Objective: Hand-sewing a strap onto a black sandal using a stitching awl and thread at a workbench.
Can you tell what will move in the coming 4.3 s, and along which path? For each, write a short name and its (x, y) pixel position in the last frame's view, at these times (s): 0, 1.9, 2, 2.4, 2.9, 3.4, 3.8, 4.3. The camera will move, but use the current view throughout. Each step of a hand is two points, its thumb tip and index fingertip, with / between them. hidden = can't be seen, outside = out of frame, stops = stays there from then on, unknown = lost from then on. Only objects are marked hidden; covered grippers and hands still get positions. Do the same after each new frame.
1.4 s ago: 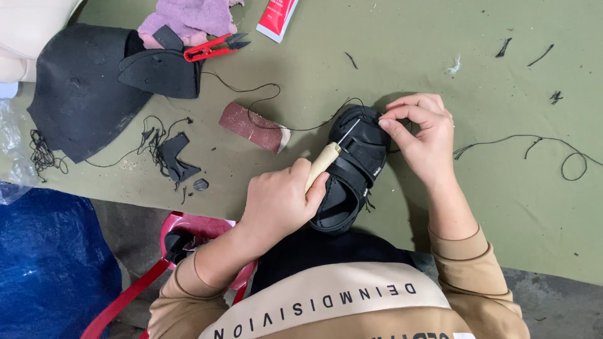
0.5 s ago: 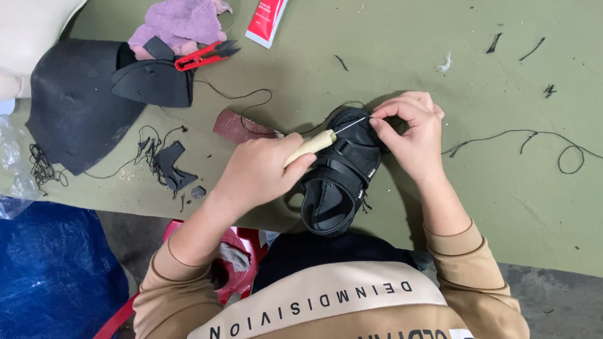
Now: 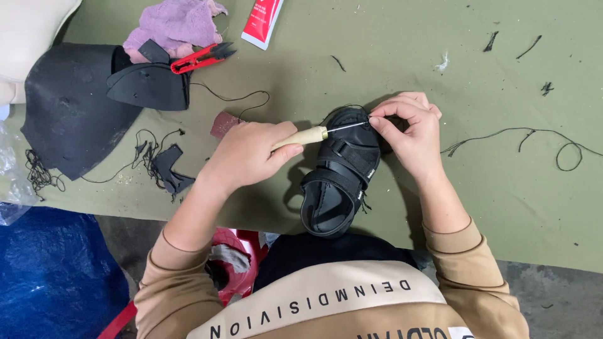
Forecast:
black sandal: (341, 171) (341, 171) (341, 171) (341, 171) (341, 171) (351, 166) (348, 166) (352, 156)
wooden-handled stitching awl: (316, 135) (229, 135) (232, 134) (219, 136) (229, 117) (234, 129) (202, 107) (202, 107)
round shoe polish tin: hidden hidden outside outside (375, 18) stops
left hand: (298, 146)/(287, 147) (227, 156)/(215, 159) (227, 156)/(217, 156) (216, 156)/(209, 155) (231, 139)/(215, 142) (365, 196)/(335, 149) (340, 183)/(323, 136) (377, 176)/(377, 150)

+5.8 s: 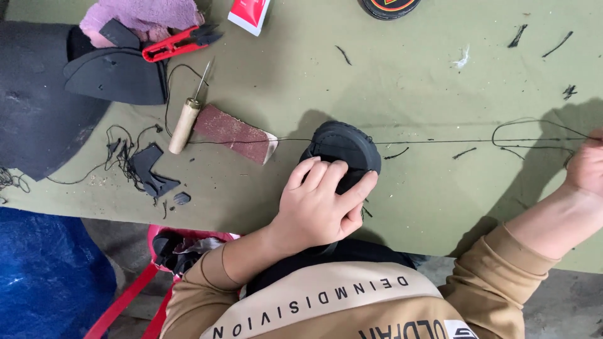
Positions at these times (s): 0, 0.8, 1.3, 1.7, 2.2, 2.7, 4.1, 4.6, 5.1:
black sandal: (339, 169) (339, 170) (337, 184) (337, 188) (336, 188) (338, 191) (336, 168) (336, 168) (343, 170)
long black sewing thread: hidden (468, 136) (468, 136) (477, 145) (478, 150) (472, 158) hidden (551, 123) (551, 123)
left hand: (353, 198)/(374, 172) (360, 197)/(375, 169) (333, 208)/(330, 189) (335, 175)/(322, 178) (330, 218)/(333, 223) (323, 215)/(327, 220) unknown

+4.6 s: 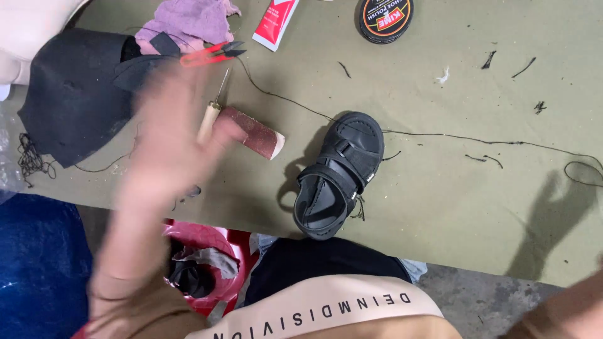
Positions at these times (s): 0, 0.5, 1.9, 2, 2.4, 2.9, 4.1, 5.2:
black sandal: (339, 175) (345, 175) (411, 63) (414, 66) (422, 62) (389, 67) (399, 57) (400, 62)
left hand: (228, 126)/(210, 58) (322, 225)/(317, 188) (417, 165)/(394, 90) (418, 163)/(396, 93) (412, 153)/(398, 96) (366, 96)/(367, 91) (372, 119)/(371, 89) (370, 116)/(365, 91)
right hand: outside/(593, 200) (430, 221)/(424, 197) (471, 105)/(417, 88) (473, 105)/(421, 88) (459, 111)/(429, 95) (407, 126)/(414, 104) (411, 119)/(406, 116) (412, 134)/(413, 137)

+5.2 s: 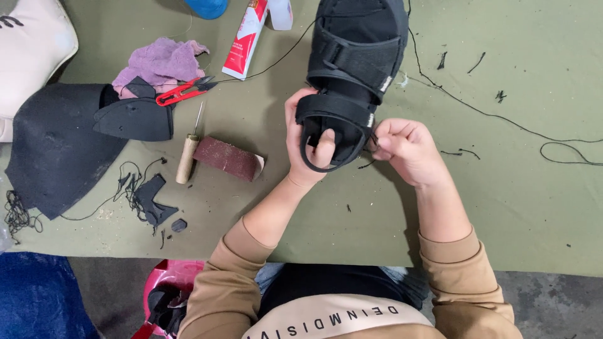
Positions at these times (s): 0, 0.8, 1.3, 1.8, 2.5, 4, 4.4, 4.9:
black sandal: (351, 75) (343, 73) (348, 72) (339, 79) (325, 148) (325, 148) (328, 156) (331, 151)
wooden-handled stitching awl: (190, 145) (190, 145) (190, 145) (190, 145) (190, 145) (177, 134) (267, 122) (312, 135)
left hand: (330, 127)/(320, 104) (328, 127)/(320, 103) (330, 126)/(324, 103) (327, 128)/(310, 103) (248, 183)/(239, 150) (182, 142)/(174, 125) (264, 135)/(267, 104) (303, 139)/(314, 115)
right hand: (377, 140)/(380, 143) (367, 124)/(369, 119) (374, 125)/(373, 124) (404, 111)/(381, 98) (388, 169)/(387, 133) (340, 163)/(359, 102) (340, 162)/(344, 135) (334, 158)/(340, 139)

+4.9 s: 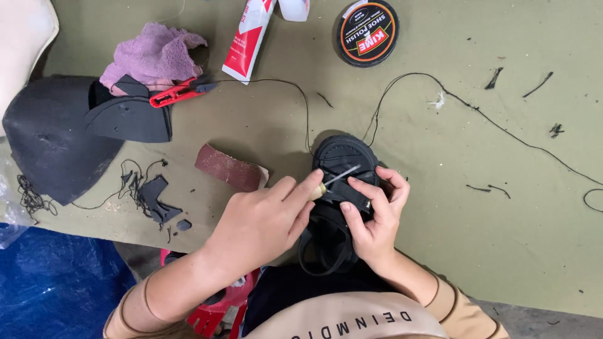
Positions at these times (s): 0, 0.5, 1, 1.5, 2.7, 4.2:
black sandal: (339, 200) (340, 199) (336, 196) (333, 217) (406, 194) (487, 145)
wooden-handled stitching awl: (318, 190) (326, 183) (309, 173) (287, 140) (242, 157) (204, 182)
left hand: (307, 202)/(321, 173) (316, 192)/(325, 167) (303, 187)/(301, 163) (329, 164)/(310, 159) (251, 183)/(252, 171) (206, 196)/(195, 205)
right hand: (342, 201)/(352, 179) (344, 200)/(350, 184) (342, 200)/(349, 180) (373, 219)/(398, 198) (471, 198)/(520, 165) (576, 152)/outside

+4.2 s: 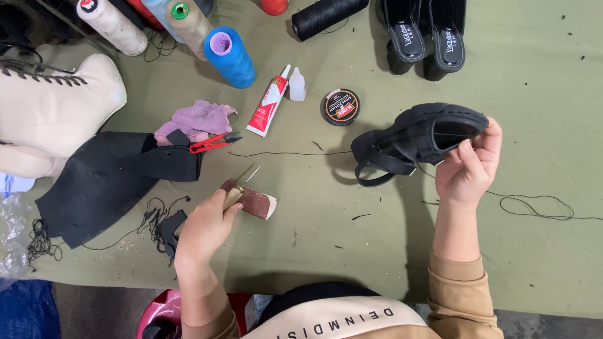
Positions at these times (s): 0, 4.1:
black sandal: (419, 141) (363, 179)
wooden-handled stitching awl: (236, 193) (319, 205)
left hand: (236, 204)/(224, 214) (293, 82)/(304, 48)
right hand: (463, 141)/(480, 121) (348, 230)/(337, 228)

